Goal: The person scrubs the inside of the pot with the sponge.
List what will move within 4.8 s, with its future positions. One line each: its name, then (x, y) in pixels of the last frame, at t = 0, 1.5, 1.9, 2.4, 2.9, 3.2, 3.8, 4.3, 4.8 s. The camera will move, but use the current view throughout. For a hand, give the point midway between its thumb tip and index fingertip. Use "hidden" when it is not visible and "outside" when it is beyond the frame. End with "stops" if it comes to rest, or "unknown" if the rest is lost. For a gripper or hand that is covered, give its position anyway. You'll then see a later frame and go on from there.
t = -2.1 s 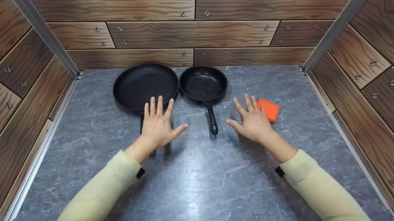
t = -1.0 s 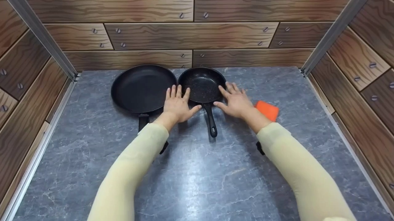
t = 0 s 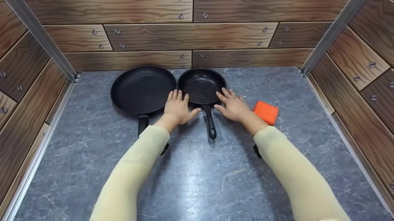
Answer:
small black speckled frying pan: (201, 88) (203, 98) (203, 102) (203, 106) (202, 109) (200, 112) (199, 115) stops
right hand: (221, 102) (222, 116) unknown

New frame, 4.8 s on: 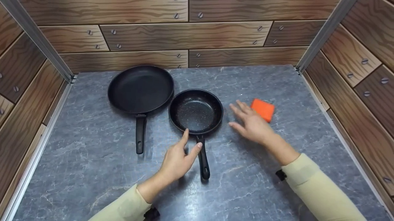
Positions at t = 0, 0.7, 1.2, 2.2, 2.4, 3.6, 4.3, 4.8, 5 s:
orange sponge: (262, 110) (262, 110) (260, 110) (261, 110) (261, 110) (221, 111) (215, 116) (212, 120) (210, 121)
left hand: (200, 138) (203, 144) stops
right hand: (234, 117) (259, 107) (262, 114) (264, 114) (264, 114) (227, 117) (219, 121) (216, 125) (215, 126)

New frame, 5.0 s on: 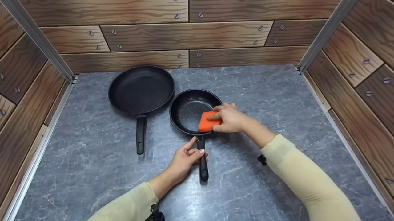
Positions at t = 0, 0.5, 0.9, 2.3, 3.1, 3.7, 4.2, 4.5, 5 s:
orange sponge: (211, 121) (207, 124) (203, 126) (189, 128) (181, 122) (179, 117) (179, 115) (178, 113) (178, 109)
right hand: (216, 126) (212, 129) (209, 130) (195, 131) (188, 126) (185, 122) (184, 120) (183, 119) (183, 117)

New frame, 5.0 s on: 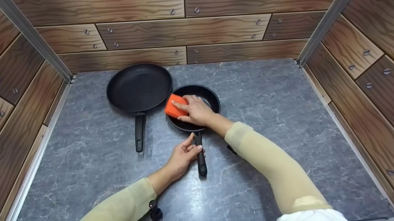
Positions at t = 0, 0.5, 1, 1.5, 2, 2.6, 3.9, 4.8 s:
orange sponge: (177, 106) (182, 101) (185, 99) (190, 96) (194, 94) (202, 93) (212, 94) (215, 97)
right hand: (181, 113) (186, 109) (189, 107) (193, 103) (199, 101) (205, 101) (217, 102) (219, 106)

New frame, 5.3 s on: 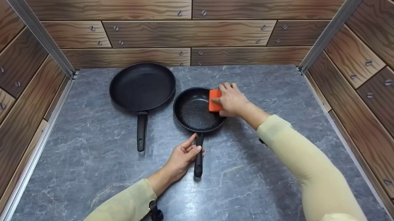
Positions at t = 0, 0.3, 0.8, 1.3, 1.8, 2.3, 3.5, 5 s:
orange sponge: (219, 101) (219, 103) (220, 107) (219, 111) (219, 115) (217, 118) (210, 123) (199, 124)
right hand: (221, 110) (222, 112) (221, 115) (222, 119) (220, 121) (219, 123) (214, 127) (203, 128)

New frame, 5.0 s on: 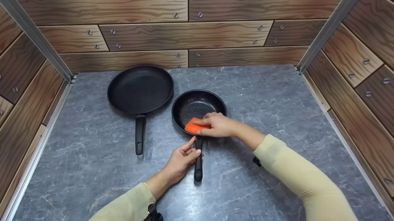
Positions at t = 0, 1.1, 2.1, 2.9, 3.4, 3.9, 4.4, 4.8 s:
orange sponge: (198, 126) (187, 124) (182, 116) (183, 114) (183, 111) (183, 109) (185, 106) (187, 104)
right hand: (202, 130) (191, 126) (186, 119) (186, 119) (186, 117) (187, 116) (189, 115) (190, 112)

